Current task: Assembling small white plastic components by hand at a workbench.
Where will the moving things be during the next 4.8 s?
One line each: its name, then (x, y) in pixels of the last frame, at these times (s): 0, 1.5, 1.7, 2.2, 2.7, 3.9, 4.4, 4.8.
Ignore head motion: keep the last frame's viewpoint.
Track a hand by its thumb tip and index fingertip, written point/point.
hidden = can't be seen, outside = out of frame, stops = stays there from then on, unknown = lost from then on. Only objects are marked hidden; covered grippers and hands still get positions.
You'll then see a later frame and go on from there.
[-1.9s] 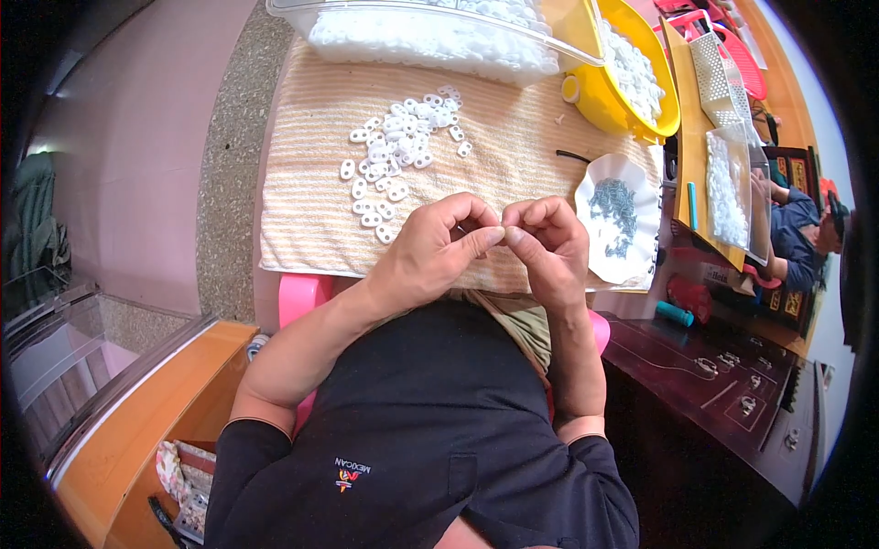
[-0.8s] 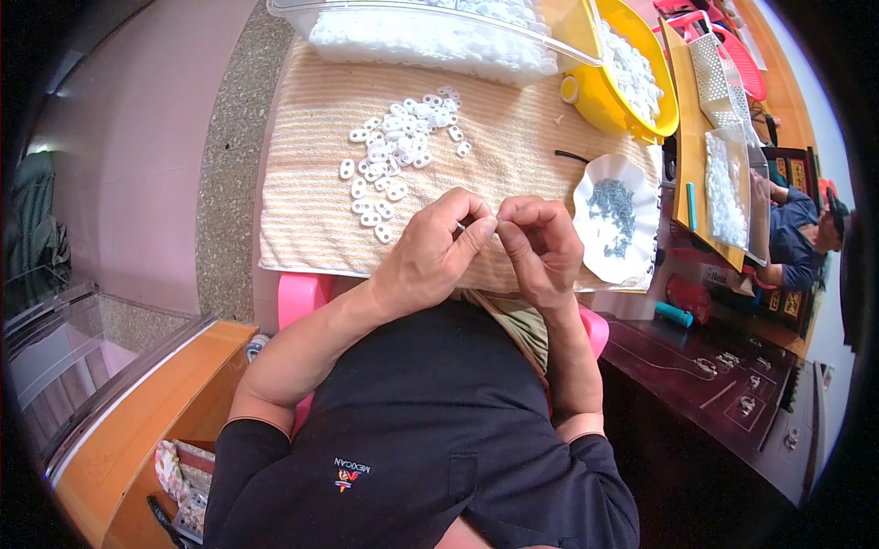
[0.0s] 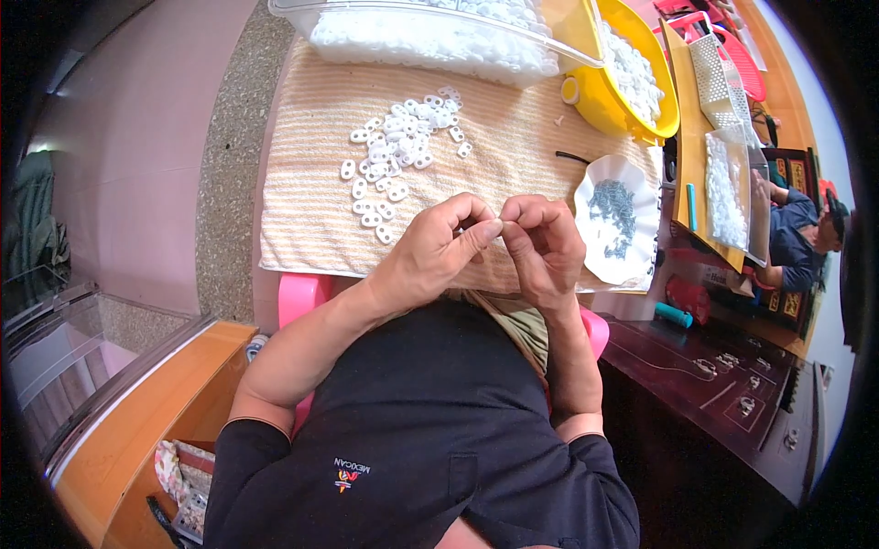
left hand: (499, 226)/(491, 233) (492, 238)/(487, 238) (494, 241)/(488, 237) (492, 234)/(484, 232) (490, 233)/(484, 235) (462, 188)/(460, 194) (458, 179)/(457, 185) (459, 181)/(459, 187)
right hand: (506, 227)/(519, 222) (504, 238)/(516, 231) (504, 235)/(507, 223) (504, 234)/(512, 213) (504, 237)/(514, 223) (540, 193)/(547, 188) (501, 222)/(500, 211) (488, 223)/(492, 215)

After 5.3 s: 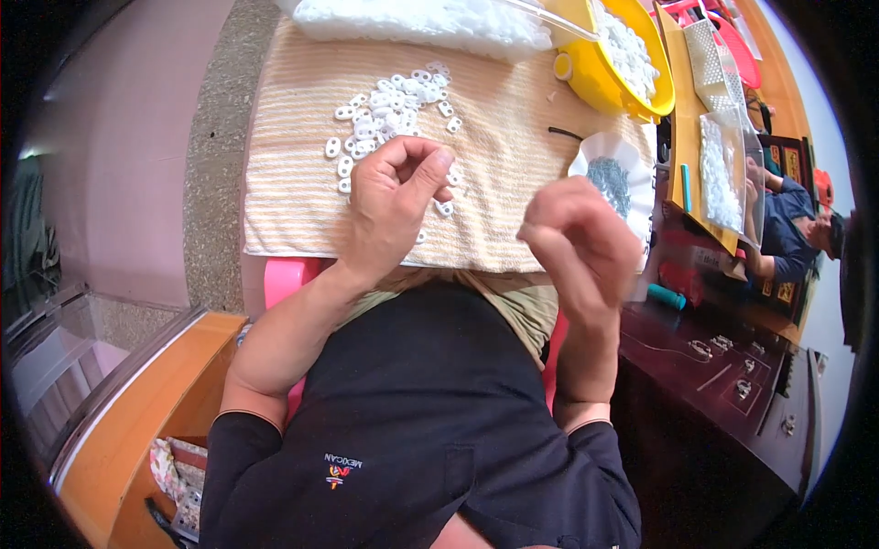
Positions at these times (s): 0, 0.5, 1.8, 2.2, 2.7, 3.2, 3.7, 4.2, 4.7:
left hand: (448, 154)/(449, 162) (449, 156)/(450, 161) (475, 184)/(487, 196) (473, 184)/(479, 192) (464, 184)/(468, 175) (464, 184)/(466, 174) (466, 185)/(468, 178) stops
right hand: (529, 234)/(542, 228) (563, 537)/(603, 492) (485, 196)/(501, 194) (486, 197)/(488, 182) (495, 185)/(489, 175) (487, 188)/(485, 180) unknown

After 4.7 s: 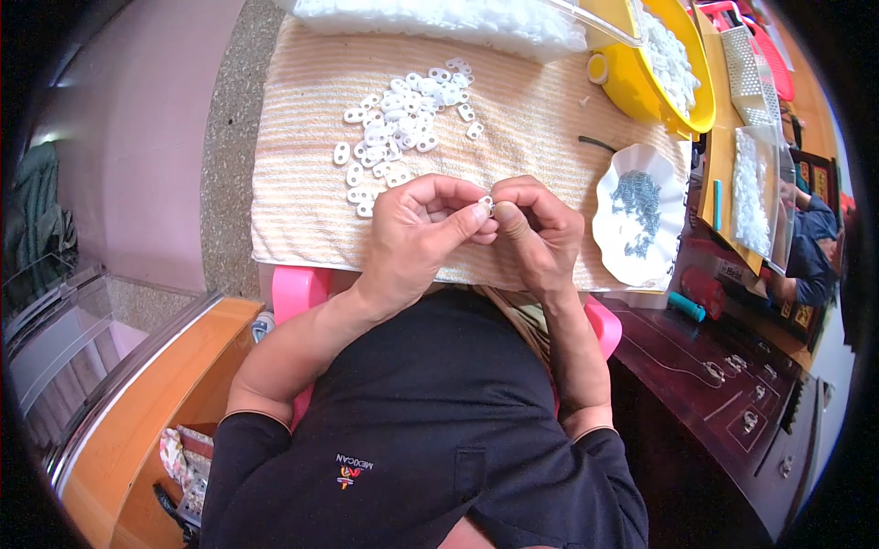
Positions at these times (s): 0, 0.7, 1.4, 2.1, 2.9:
tiny metal spring: (493, 205) (499, 199) (512, 217) (502, 201) (491, 190)
left hand: (483, 209)/(483, 195) (483, 203)/(487, 190) (487, 229)/(487, 209) (478, 213)/(477, 197) (471, 201)/(471, 188)
right hand: (497, 207)/(496, 206) (510, 201)/(502, 197) (443, 154)/(451, 134) (514, 158)/(515, 142) (542, 180)/(539, 159)

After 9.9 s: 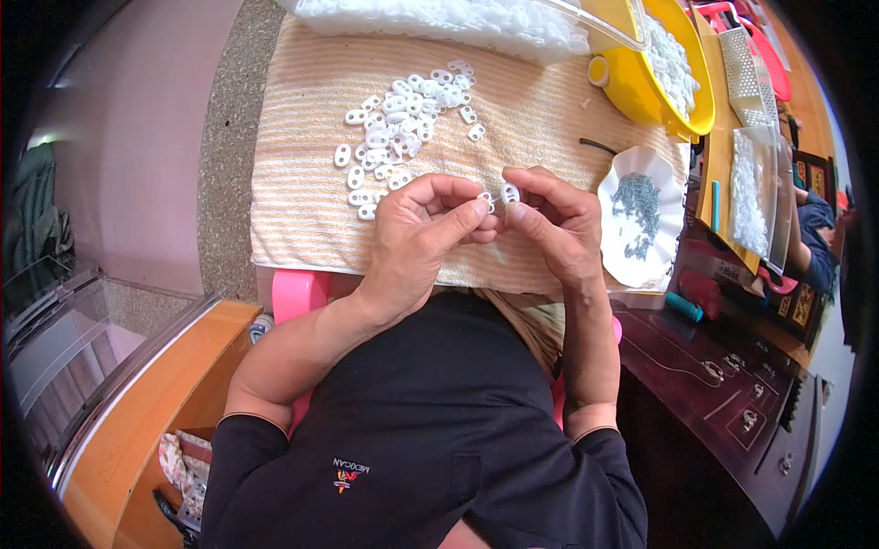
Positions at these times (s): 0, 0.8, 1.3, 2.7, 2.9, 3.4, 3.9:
small white plastic insert: hidden (489, 204) (493, 206) (503, 232) (501, 234) (682, 126) hidden
white oval plastic housing: (510, 195) (503, 201) (503, 206) (504, 232) (503, 234) (682, 126) hidden
right hand: (513, 212)/(505, 175) (506, 216)/(497, 184) (506, 220)/(496, 189) (505, 254)/(496, 214) (510, 258)/(498, 221) (671, 126)/(673, 116) (526, 207)/(525, 190)

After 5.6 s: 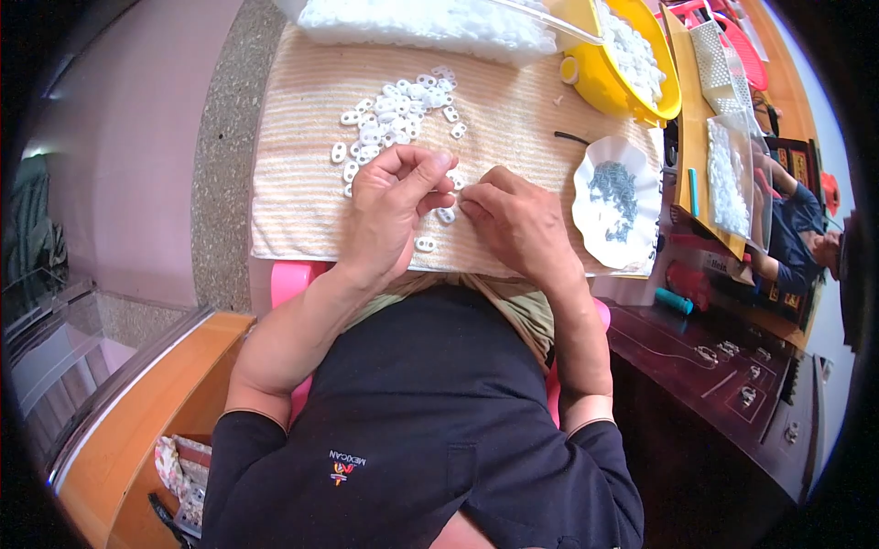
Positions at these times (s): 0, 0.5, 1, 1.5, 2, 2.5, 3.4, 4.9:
small white plastic insert: (459, 130) (459, 130) (469, 149) (480, 169) (491, 190) (489, 199) (492, 197) hidden
left hand: (439, 157)/(439, 161) (458, 166)/(449, 160) (460, 136)/(455, 123) (471, 160)/(472, 147) (489, 193)/(490, 188) (487, 206)/(488, 195) (483, 199)/(490, 187) unknown
right hand: (475, 207)/(475, 200) (491, 212)/(494, 206) (495, 209)/(499, 204) (496, 205)/(497, 200) (504, 203)/(501, 198) (499, 212)/(503, 207) (505, 204)/(502, 199) (504, 202)/(501, 206)

